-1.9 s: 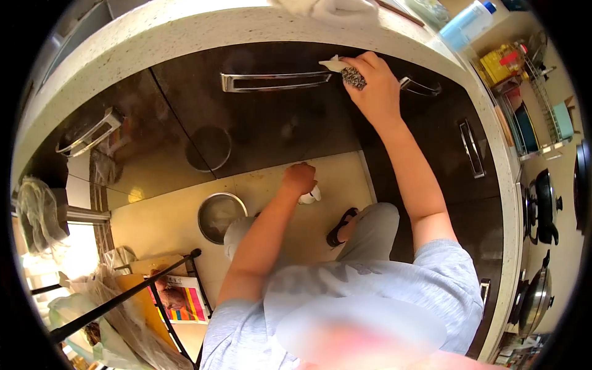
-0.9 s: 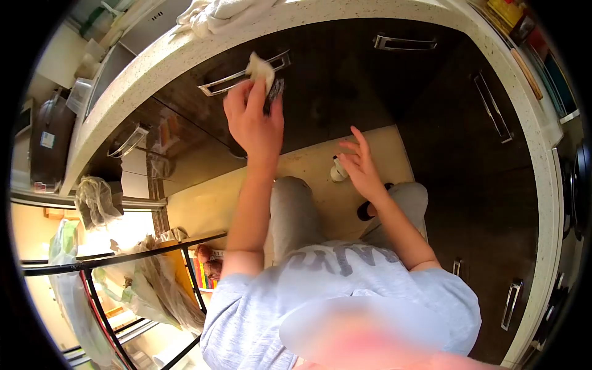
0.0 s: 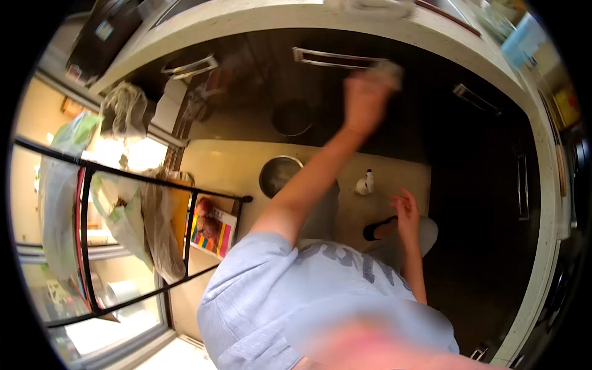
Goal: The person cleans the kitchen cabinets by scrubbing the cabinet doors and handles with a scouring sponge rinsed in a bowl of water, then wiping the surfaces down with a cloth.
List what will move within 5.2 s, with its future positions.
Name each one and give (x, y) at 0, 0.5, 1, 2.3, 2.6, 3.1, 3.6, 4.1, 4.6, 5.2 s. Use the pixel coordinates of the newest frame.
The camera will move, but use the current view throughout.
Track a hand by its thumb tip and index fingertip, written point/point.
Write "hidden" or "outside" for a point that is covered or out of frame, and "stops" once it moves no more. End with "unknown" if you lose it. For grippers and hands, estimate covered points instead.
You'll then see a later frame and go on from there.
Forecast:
steel wool scourer: (388, 79) (166, 78) (157, 75) hidden hidden hidden hidden hidden hidden hidden
small off-white scouring cloth: (386, 70) (158, 69) (153, 70) hidden hidden (160, 71) (189, 57) (207, 53) (204, 45) (154, 78)
left hand: (381, 92)/(387, 81) (170, 78)/(159, 70) (160, 73)/(155, 73) (189, 66)/(179, 66) (189, 61)/(175, 65) (165, 69)/(163, 73) (201, 56)/(190, 55) (220, 54)/(208, 55) (216, 48)/(208, 51) (156, 70)/(158, 73)
right hand: (399, 200)/(402, 189) (390, 209)/(391, 199) (371, 210)/(370, 200) (364, 205)/(362, 195) (362, 148)/(357, 138) (238, 24)/(229, 8) stops

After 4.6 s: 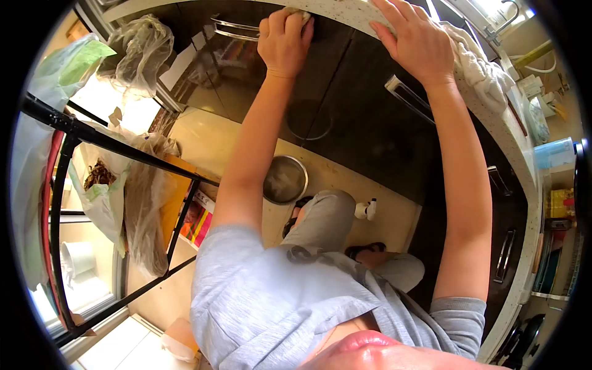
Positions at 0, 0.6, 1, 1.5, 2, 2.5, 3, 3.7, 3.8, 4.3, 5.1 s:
small off-white scouring cloth: (298, 15) (193, 23) (196, 15) (206, 14) (207, 13) (214, 13) (205, 10) (267, 13) (289, 21) (308, 37) (291, 22)
left hand: (309, 26)/(301, 24) (200, 14)/(199, 20) (208, 11)/(200, 14) (218, 16)/(213, 11) (210, 15)/(203, 14) (221, 14)/(214, 13) (215, 9)/(206, 11) (282, 22)/(271, 15) (301, 25)/(290, 21) (313, 40)/(304, 38) (304, 37)/(295, 29)
right hand: (378, 25)/outside (375, 19)/outside (375, 19)/outside (375, 19)/outside (379, 25)/(386, 3) (381, 28)/(391, 9) stops

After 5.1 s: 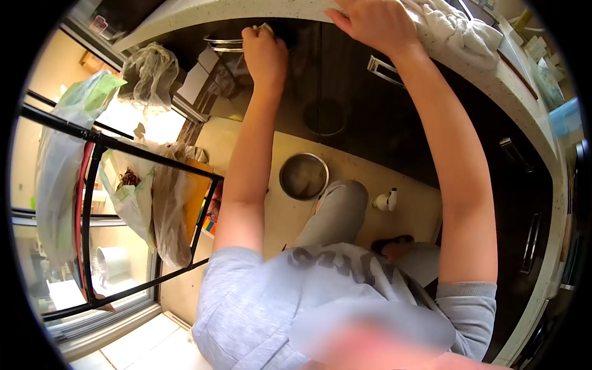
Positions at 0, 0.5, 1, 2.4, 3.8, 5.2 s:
small off-white scouring cloth: (265, 30) (266, 28) (309, 59) (254, 31) (280, 33) (295, 45)
left hand: (279, 40)/(270, 35) (274, 39)/(269, 32) (310, 70)/(309, 61) (271, 40)/(261, 29) (281, 41)/(285, 29) (295, 54)/(299, 44)

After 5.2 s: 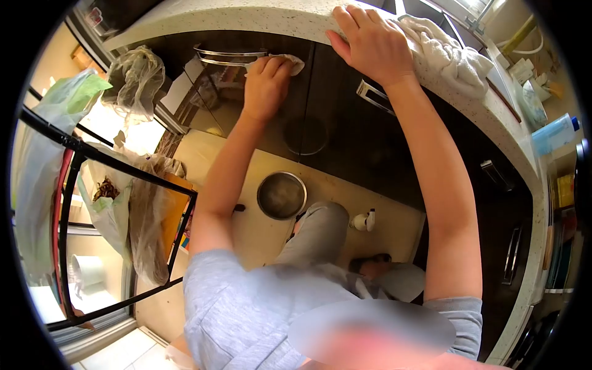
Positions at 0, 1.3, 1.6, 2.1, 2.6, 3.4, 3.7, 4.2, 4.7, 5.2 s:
steel wool scourer: hidden hidden hidden hidden hidden (238, 89) (251, 123) (284, 188) (272, 58) (241, 51)
small off-white scouring cloth: (287, 64) (186, 41) (200, 41) (193, 42) (207, 41) (231, 56) (253, 100) (272, 174) (259, 42) (245, 42)
left hand: (286, 73)/(291, 63) (183, 47)/(187, 40) (194, 48)/(201, 38) (191, 47)/(195, 39) (202, 46)/(210, 42) (227, 61)/(232, 56) (234, 103)/(248, 95) (282, 187)/(268, 169) (279, 61)/(268, 42) (252, 57)/(247, 45)
right hand: (335, 33)/(343, 16) (333, 34)/(339, 13) (332, 33)/(340, 13) (330, 29)/(335, 10) (331, 28)/(338, 12) (334, 29)/(339, 10) (315, 82)/(317, 53) (304, 191)/(295, 188) (351, 221)/(348, 212) (359, 213)/(352, 207)

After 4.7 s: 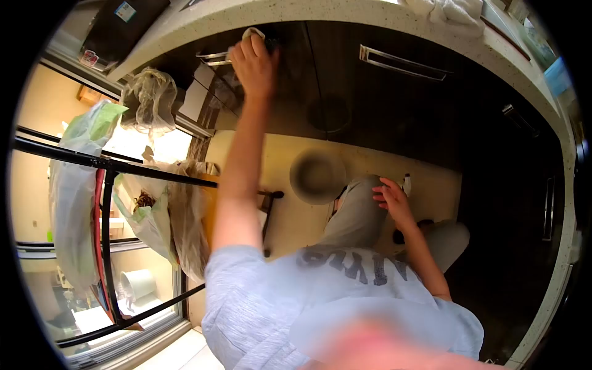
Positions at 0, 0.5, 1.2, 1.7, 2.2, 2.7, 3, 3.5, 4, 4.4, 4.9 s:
steel wool scourer: (269, 46) (239, 47) (195, 58) (196, 57) (267, 43) (285, 82) (296, 108) (314, 153) (250, 48) (243, 50) (252, 49)
small off-white scouring cloth: (253, 35) (240, 39) (185, 55) (187, 62) (257, 33) (267, 80) (273, 110) (283, 156) (288, 190) (268, 190) (269, 194)
left hand: (277, 47)/(260, 33) (251, 50)/(243, 41) (191, 53)/(186, 57) (187, 55)/(190, 64) (273, 38)/(253, 34) (276, 57)/(265, 52) (286, 96)/(275, 98) (281, 148)/(284, 147) (283, 183)/(287, 183) (261, 183)/(263, 180) (263, 188)/(266, 187)
right hand: (384, 187)/(380, 179) (390, 177)/(383, 173) (409, 184)/(403, 181) (415, 186)/(410, 182) (417, 185)/(412, 180) (423, 191)/(417, 189) (401, 185)/(398, 176) (309, 154)/(314, 137) (255, 51)/(245, 46) (248, 54)/(244, 45) (261, 52)/(252, 46)

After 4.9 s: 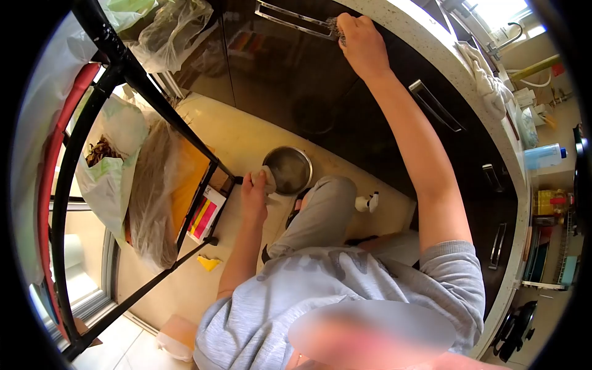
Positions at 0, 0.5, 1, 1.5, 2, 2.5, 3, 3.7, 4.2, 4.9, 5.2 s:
steel wool scourer: (338, 30) (348, 33) (353, 33) (339, 23) (308, 140) (259, 31) (241, 15) (380, 68) (323, 74) (331, 28) (351, 73)
small off-white scouring cloth: (265, 179) (259, 185) (259, 187) (262, 190) (290, 147) (238, 19) (222, 6) (367, 62) hidden hidden hidden
left hand: (261, 172)/(262, 171) (255, 175)/(256, 175) (256, 178)/(258, 178) (259, 183)/(259, 183) (298, 143)/(295, 138) (255, 14)/(246, 13) (234, 1)/(228, 7) (377, 60)/(364, 54) (330, 78)/(327, 72) (339, 23)/(334, 18) (351, 69)/(349, 63)
right hand: (342, 37)/(344, 28) (351, 40)/(354, 32) (352, 41)/(360, 32) (341, 28)/(346, 22) (303, 148)/(313, 134) (348, 183)/(353, 157) (357, 195)/(358, 178) (365, 202)/(365, 189) (381, 215)/(380, 207) stops

